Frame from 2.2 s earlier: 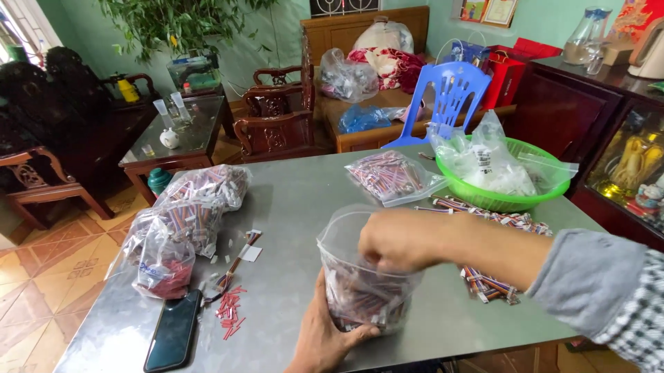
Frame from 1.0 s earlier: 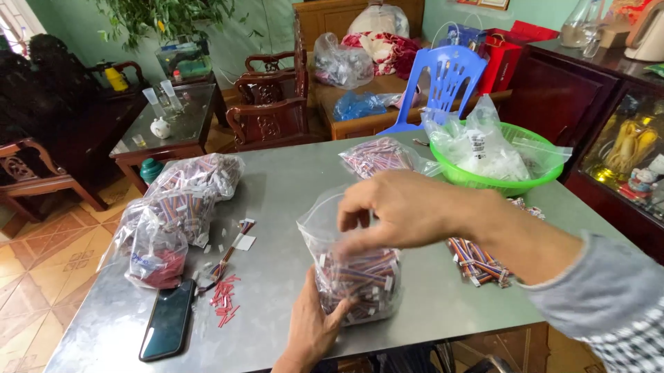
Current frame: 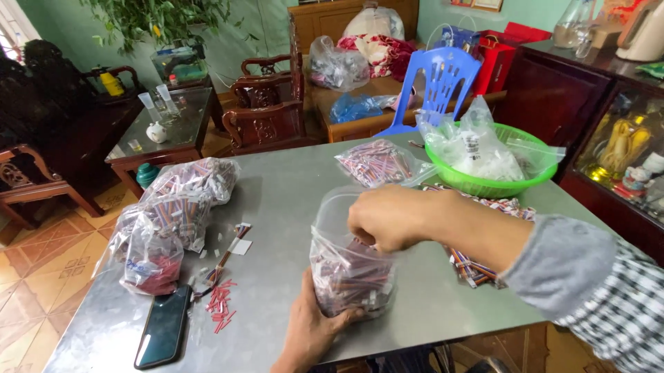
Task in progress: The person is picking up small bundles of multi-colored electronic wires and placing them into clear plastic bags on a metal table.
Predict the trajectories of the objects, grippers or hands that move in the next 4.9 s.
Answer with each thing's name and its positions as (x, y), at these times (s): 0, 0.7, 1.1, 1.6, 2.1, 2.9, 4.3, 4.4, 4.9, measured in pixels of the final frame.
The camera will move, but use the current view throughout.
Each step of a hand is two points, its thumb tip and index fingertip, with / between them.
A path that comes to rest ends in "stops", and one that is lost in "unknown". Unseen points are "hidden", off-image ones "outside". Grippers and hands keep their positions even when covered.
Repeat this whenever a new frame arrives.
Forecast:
open clear zip bag of wires: (353, 261) (354, 262) (354, 264) (354, 269) (329, 236) (293, 215) stops
gathered bunch of multi-colored wires: (474, 268) (474, 268) (474, 268) (474, 268) (474, 268) (460, 252) (430, 248) (430, 250) (413, 239)
left hand: (362, 310)/(326, 264) (361, 310)/(325, 263) (365, 315)/(321, 262) (366, 317)/(320, 259) (345, 288)/(309, 258) (310, 257)/(246, 236) (416, 261)/(407, 253) (414, 264)/(409, 254) (382, 251)/(393, 248)
right hand: (386, 238)/(377, 244) (386, 216)/(376, 228) (363, 249)/(363, 244) (349, 276)/(348, 280) (411, 194)/(403, 199) (465, 262)/(474, 251) (444, 249)/(459, 254) (421, 235)/(454, 251) (396, 251)/(423, 226)

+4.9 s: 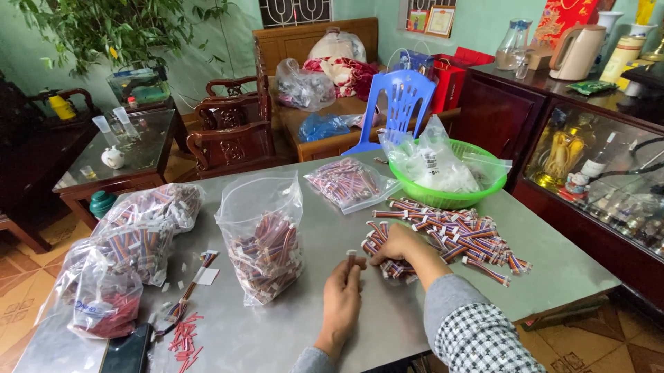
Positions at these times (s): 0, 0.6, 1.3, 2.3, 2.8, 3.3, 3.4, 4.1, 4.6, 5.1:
gathered bunch of multi-colored wires: (384, 254) (348, 252) (336, 255) (335, 262) (331, 261) (335, 268) (336, 269) (334, 266) stops
left hand: (356, 267)/(366, 264) (347, 264)/(357, 260) (349, 249)/(359, 258) (351, 254)/(355, 269) (350, 254)/(357, 261) (343, 255)/(341, 276) (345, 257)/(348, 273) (356, 261)/(354, 271) (353, 258)/(353, 256) (349, 254)/(357, 249)
right hand: (369, 266)/(394, 240) (387, 239)/(374, 234) (352, 270)/(340, 260) (408, 297)/(417, 255) (423, 265)/(408, 262) (361, 255)/(360, 258) (392, 217)/(396, 202) (392, 234)/(380, 238) (369, 211)/(365, 217) (357, 243)/(349, 243)

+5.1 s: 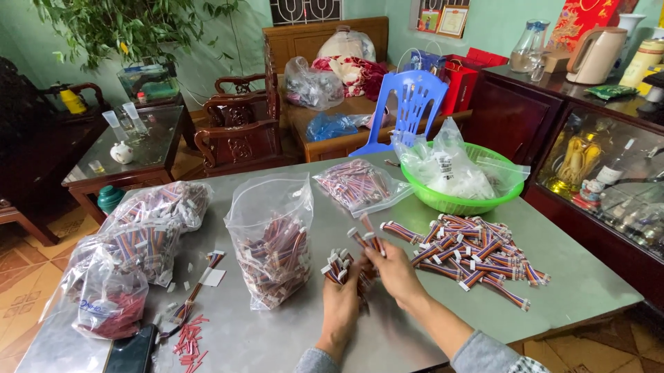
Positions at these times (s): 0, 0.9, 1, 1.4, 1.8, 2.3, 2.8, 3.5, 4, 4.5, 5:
gathered bunch of multi-colored wires: (343, 270) (336, 271) (334, 270) (362, 266) (340, 267) (335, 264) (342, 270) (344, 270) stops
loose pile of multi-colored wires: (474, 252) (474, 252) (474, 252) (474, 252) (474, 252) (474, 252) (462, 248) (454, 241) (470, 241) stops
left hand: (359, 260)/(367, 255) (349, 257)/(360, 256) (354, 259)/(351, 261) (378, 273)/(355, 249) (356, 260)/(353, 253) (359, 253)/(355, 258) (357, 258)/(363, 266) (361, 263)/(362, 278) (372, 264)/(364, 278) (363, 261)/(358, 259) (371, 262)/(366, 267)
right hand: (367, 249)/(358, 248) (361, 281)/(358, 275) (357, 290)/(351, 266) (391, 237)/(400, 228) (357, 255)/(377, 244) (362, 271)/(353, 267) (495, 291)/(495, 246) (432, 240)/(433, 244) (402, 263)/(397, 271) (374, 289)/(378, 298) (374, 280)/(365, 286)

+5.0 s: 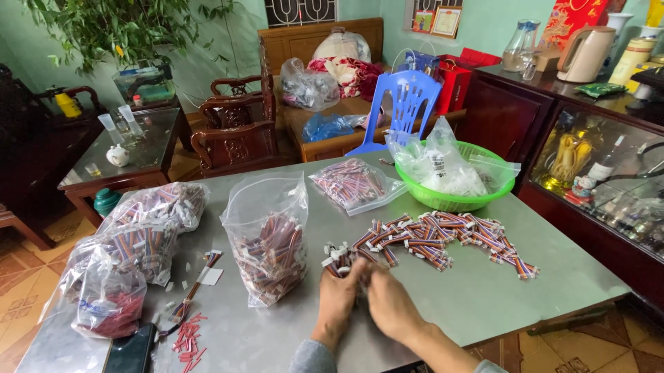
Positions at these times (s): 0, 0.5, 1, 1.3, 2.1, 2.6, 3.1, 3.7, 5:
left hand: (365, 259)/(360, 265) (351, 259)/(351, 266) (355, 260)/(355, 273) (356, 261)/(359, 261) (345, 253)/(341, 249) (357, 257)/(350, 260) (344, 254)/(339, 250) (344, 253)/(344, 258) (350, 256)/(351, 255)
right hand: (368, 277)/(360, 283) (397, 243)/(356, 232) (381, 233)/(373, 233) (381, 218)/(387, 219) (357, 260)/(353, 271) (356, 272)/(361, 287) (363, 225)/(370, 241) (381, 232)/(385, 244) (377, 253)/(375, 252)

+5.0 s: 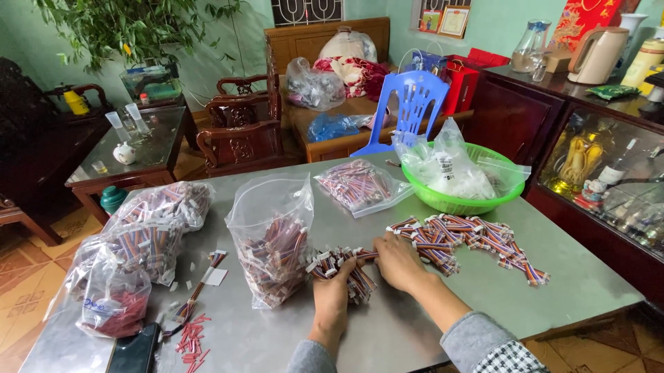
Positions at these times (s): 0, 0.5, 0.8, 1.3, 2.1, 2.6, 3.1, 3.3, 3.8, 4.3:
gathered bunch of multi-colored wires: (338, 269) (334, 263) (342, 269) (343, 269) (342, 270) (343, 271) (345, 271) (347, 270) (333, 264) (354, 278)
left hand: (356, 259)/(356, 257) (354, 255)/(349, 257) (362, 264)/(357, 267) (366, 266)/(359, 267) (370, 270)/(365, 260) (370, 273)/(364, 262) (371, 271)/(368, 260) (370, 264)/(364, 256) (357, 257)/(348, 252) (376, 295)/(354, 255)
right hand: (382, 256)/(381, 254) (364, 272)/(356, 270) (414, 256)/(430, 241) (430, 263)/(434, 242) (372, 270)/(375, 276) (376, 253)/(378, 266) (373, 265)/(367, 270) (374, 269)/(369, 267) (358, 293)/(359, 261) (340, 306)/(338, 243)

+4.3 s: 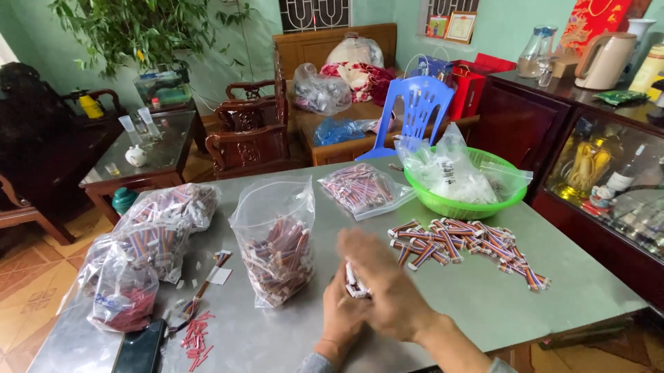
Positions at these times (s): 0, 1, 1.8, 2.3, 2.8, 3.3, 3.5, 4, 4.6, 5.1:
open clear zip bag of wires: (275, 241) (275, 241) (282, 253) (282, 259) (282, 254) (280, 245) stops
gathered bunch of multi-colored wires: (356, 280) (290, 144) (285, 193) (289, 215) (288, 223) (288, 231) (280, 227) stops
loose pile of multi-colored wires: (465, 241) (465, 241) (465, 241) (465, 241) (465, 241) (465, 241) (465, 241) (467, 247) (452, 255) (449, 254)
left hand: (377, 297)/(357, 258) (295, 159)/(284, 143) (286, 217)/(281, 208) (279, 234)/(277, 224) (287, 224)/(298, 219) (283, 220)/(297, 219) (290, 202)/(273, 222) (368, 285)/(360, 271) (375, 289)/(369, 288) (364, 291)/(367, 283)
right hand: (341, 305)/(340, 244) (368, 297)/(370, 309) (314, 194)/(299, 192) (314, 205)/(312, 212) (319, 194)/(307, 199) (333, 213)/(329, 210) (376, 284)/(381, 261) (409, 268)/(420, 245) (396, 232)/(393, 227) (421, 206)/(427, 211)

